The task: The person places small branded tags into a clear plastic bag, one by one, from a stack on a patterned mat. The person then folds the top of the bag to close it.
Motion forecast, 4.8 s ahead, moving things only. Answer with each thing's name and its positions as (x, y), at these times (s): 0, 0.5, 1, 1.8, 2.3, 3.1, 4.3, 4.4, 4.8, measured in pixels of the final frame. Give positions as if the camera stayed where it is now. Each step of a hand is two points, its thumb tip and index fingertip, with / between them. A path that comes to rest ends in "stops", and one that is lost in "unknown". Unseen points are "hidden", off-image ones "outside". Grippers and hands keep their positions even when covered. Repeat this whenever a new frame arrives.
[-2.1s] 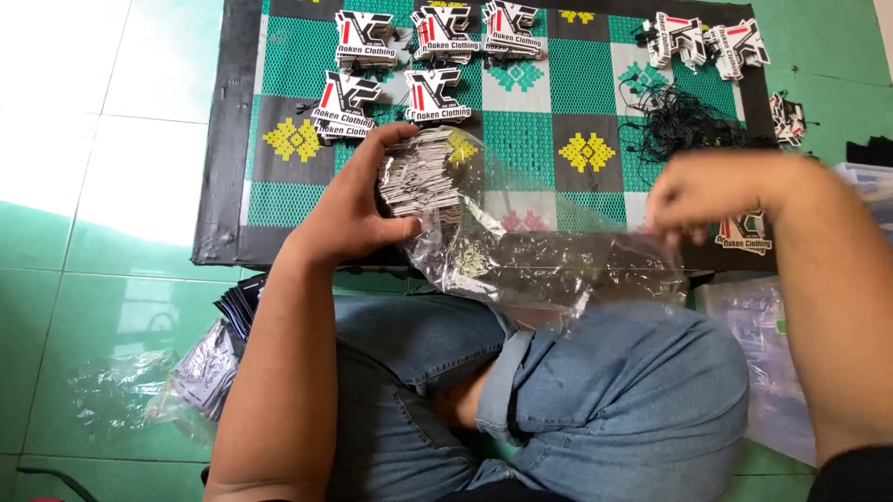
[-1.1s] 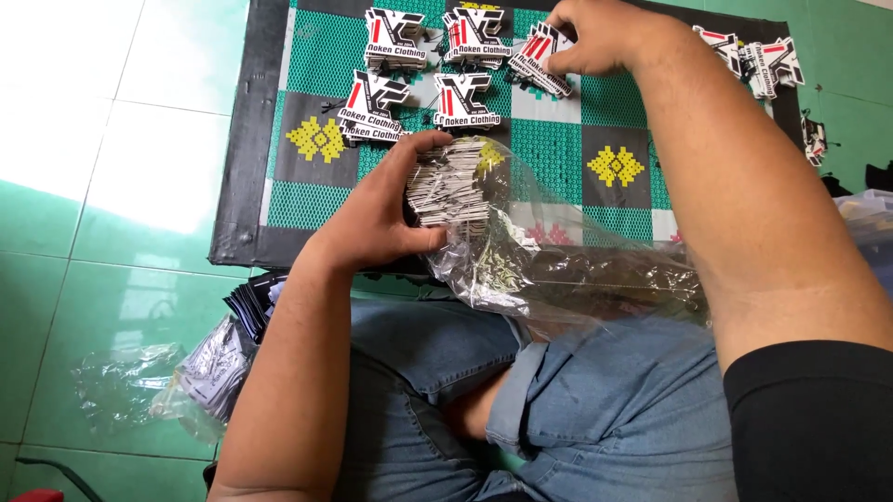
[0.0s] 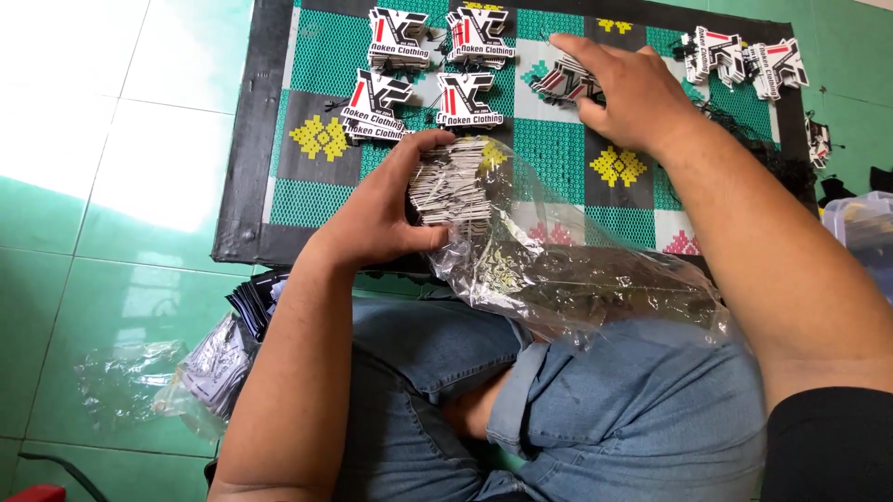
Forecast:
stack of branded tags: (569, 81) (563, 82) (561, 80) (567, 86) (561, 89) (563, 94) (766, 214) (744, 284) (594, 302)
right hand: (577, 104)/(555, 37) (581, 106)/(558, 53) (575, 103)/(544, 30) (576, 103)/(560, 73) (557, 92)/(562, 77) (582, 102)/(565, 90) (747, 215)/(769, 187) (731, 290)/(730, 267) (550, 306)/(553, 272)

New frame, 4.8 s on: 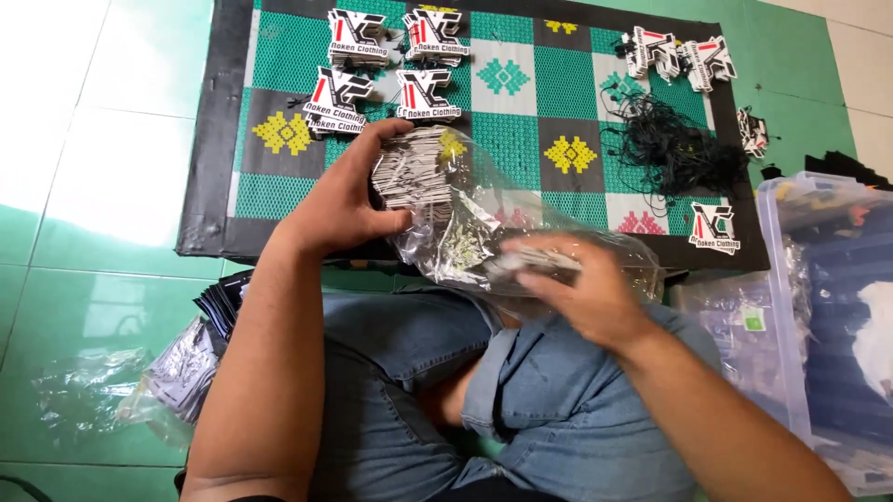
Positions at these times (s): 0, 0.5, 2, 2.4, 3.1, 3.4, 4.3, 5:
stack of branded tags: (537, 261) (471, 234) hidden hidden hidden hidden hidden hidden
stack of branded tags: (435, 35) (435, 35) (435, 35) (435, 35) (435, 35) (435, 35) (430, 39) (413, 39)
left hand: (411, 223)/(410, 128) (413, 244)/(409, 107) (445, 246)/(446, 124) (443, 237)/(441, 132) (418, 222)/(414, 128) stops
right hand: (510, 283)/(511, 252) (466, 248)/(466, 217) (425, 261)/(440, 190) (447, 270)/(453, 218) (629, 248)/(631, 274) (509, 46)/(514, 51) (441, 66)/(445, 31) (422, 46)/(424, 23)

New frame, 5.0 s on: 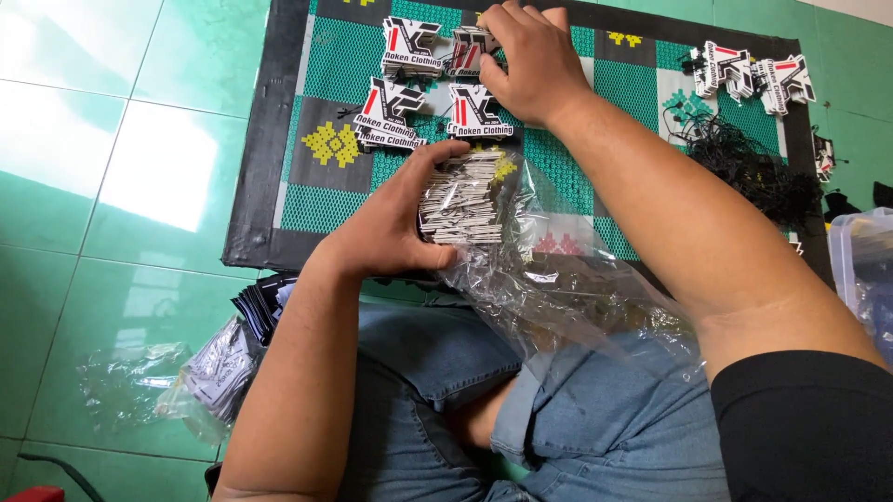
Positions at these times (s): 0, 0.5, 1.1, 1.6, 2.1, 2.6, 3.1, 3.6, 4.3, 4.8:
clear plastic bag with tags: (527, 259) (526, 259) (526, 260) (524, 250) (524, 255) (557, 268) (561, 268) (553, 264) (523, 266) (517, 265)
stack of branded tags: (474, 52) (525, 24) (711, 200) (589, 307) (544, 282) (563, 270) hidden hidden hidden hidden
left hand: (467, 253)/(468, 149) (466, 252)/(467, 148) (470, 250)/(470, 146) (467, 253)/(472, 140) (470, 262)/(473, 145) (512, 285)/(507, 132) (519, 297)/(509, 133) (512, 278)/(513, 159) (468, 264)/(471, 162) (459, 264)/(462, 160)
right hand: (480, 57)/(484, 33) (517, 33)/(531, 28) (711, 201)/(710, 178) (566, 327)/(588, 301) (519, 279)/(532, 249) (535, 272)/(543, 212) (510, 273)/(560, 193) (538, 292)/(553, 230) (620, 143)/(620, 155) (479, 137)/(479, 73)

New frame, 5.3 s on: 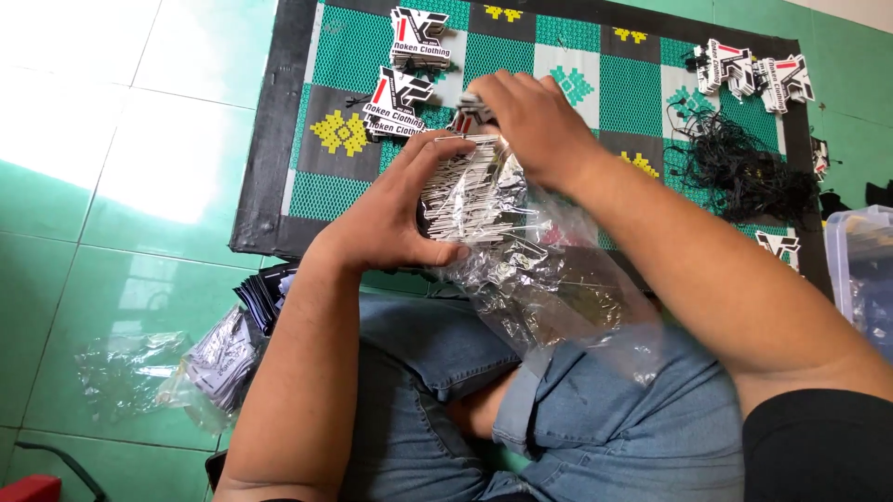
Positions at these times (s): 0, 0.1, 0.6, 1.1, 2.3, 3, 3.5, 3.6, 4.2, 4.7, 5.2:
clear plastic bag with tags: (525, 251) (527, 252) (528, 251) (528, 250) (528, 249) (528, 249) (533, 240) (536, 236) (545, 244) (558, 250) (570, 253)
stack of branded tags: (474, 112) (476, 120) (502, 99) (503, 81) (502, 88) (498, 81) (628, 150) (677, 222) (577, 265) (538, 257) hidden
left hand: (470, 252)/(475, 151) (471, 251)/(475, 151) (473, 252)/(477, 149) (472, 250)/(476, 146) (471, 250)/(475, 146) (471, 250)/(474, 146) (479, 256)/(479, 136) (485, 251)/(481, 132) (494, 260)/(492, 137) (506, 285)/(506, 115) (534, 190)/(540, 111)
right hand: (478, 130)/(475, 107) (505, 131)/(471, 110) (508, 113)/(497, 84) (514, 93)/(501, 45) (513, 102)/(490, 59) (500, 100)/(483, 65) (607, 153)/(642, 109) (663, 219)/(695, 184) (562, 280)/(574, 240) (536, 277)/(546, 196) (532, 267)/(570, 180)

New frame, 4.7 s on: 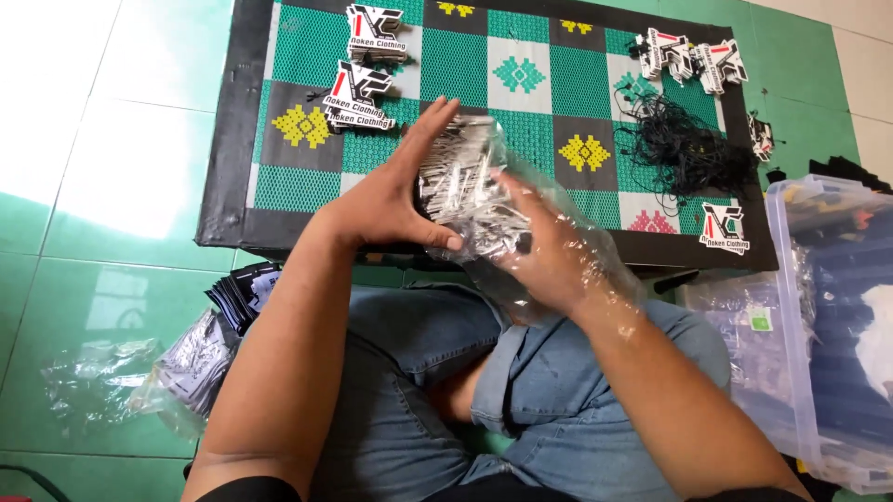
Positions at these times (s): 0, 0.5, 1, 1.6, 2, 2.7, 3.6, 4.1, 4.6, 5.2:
clear plastic bag with tags: (516, 223) (529, 226) (517, 221) (529, 235) (531, 239) (531, 247) (542, 249) (542, 252) (527, 241) (528, 249)
left hand: (469, 258)/(459, 97) (487, 164)/(490, 93) (469, 244)/(400, 181) (498, 306)/(497, 328) (515, 328)/(512, 349) (540, 357)/(531, 372) (484, 155)/(487, 125) (474, 164)/(486, 127) (443, 272)/(396, 239) (538, 357)/(527, 385)
right hand: (499, 252)/(503, 173) (497, 245)/(524, 158) (478, 249)/(493, 195) (458, 225)/(480, 153) (440, 222)/(468, 152) (431, 230)/(467, 159) (467, 207)/(485, 150) (491, 246)/(483, 149) (421, 235)/(473, 151) (408, 229)/(455, 148)

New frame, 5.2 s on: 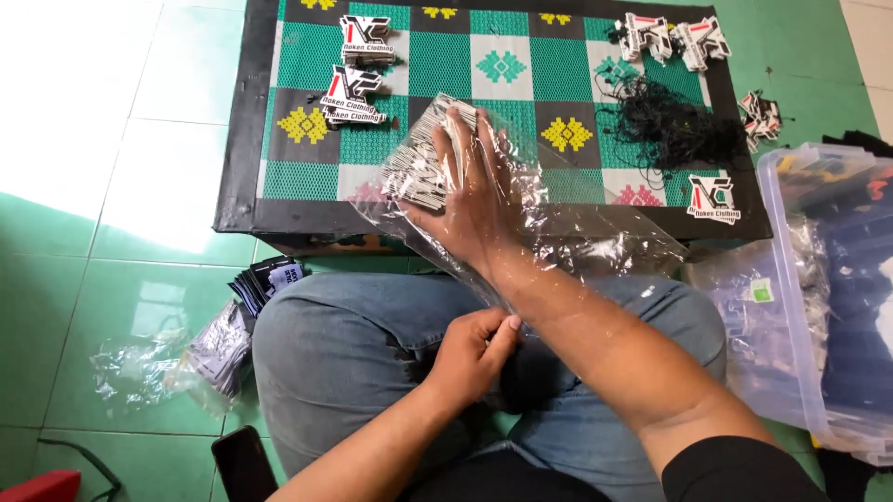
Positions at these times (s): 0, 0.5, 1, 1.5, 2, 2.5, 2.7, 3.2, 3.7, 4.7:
clear plastic bag with tags: (505, 218) (503, 216) (509, 207) (505, 203) (537, 209) (544, 205) (550, 208) (554, 208) (556, 208) (544, 195)
left hand: (521, 319)/(513, 347) (521, 324)/(496, 341) (409, 232)/(359, 211) (441, 257)/(434, 275) (500, 274)/(496, 298) (448, 180)/(432, 176) (460, 135)/(453, 104) (460, 136)/(469, 111) (456, 141)/(470, 115) (437, 175)/(437, 186)
right hand: (397, 206)/(433, 128) (398, 208)/(425, 127) (404, 202)/(428, 123) (391, 188)/(428, 109) (423, 169)/(468, 103) (435, 161)/(485, 101) (505, 152)/(482, 103) (444, 161)/(486, 109) (452, 154)/(497, 116) (442, 157)/(473, 127)

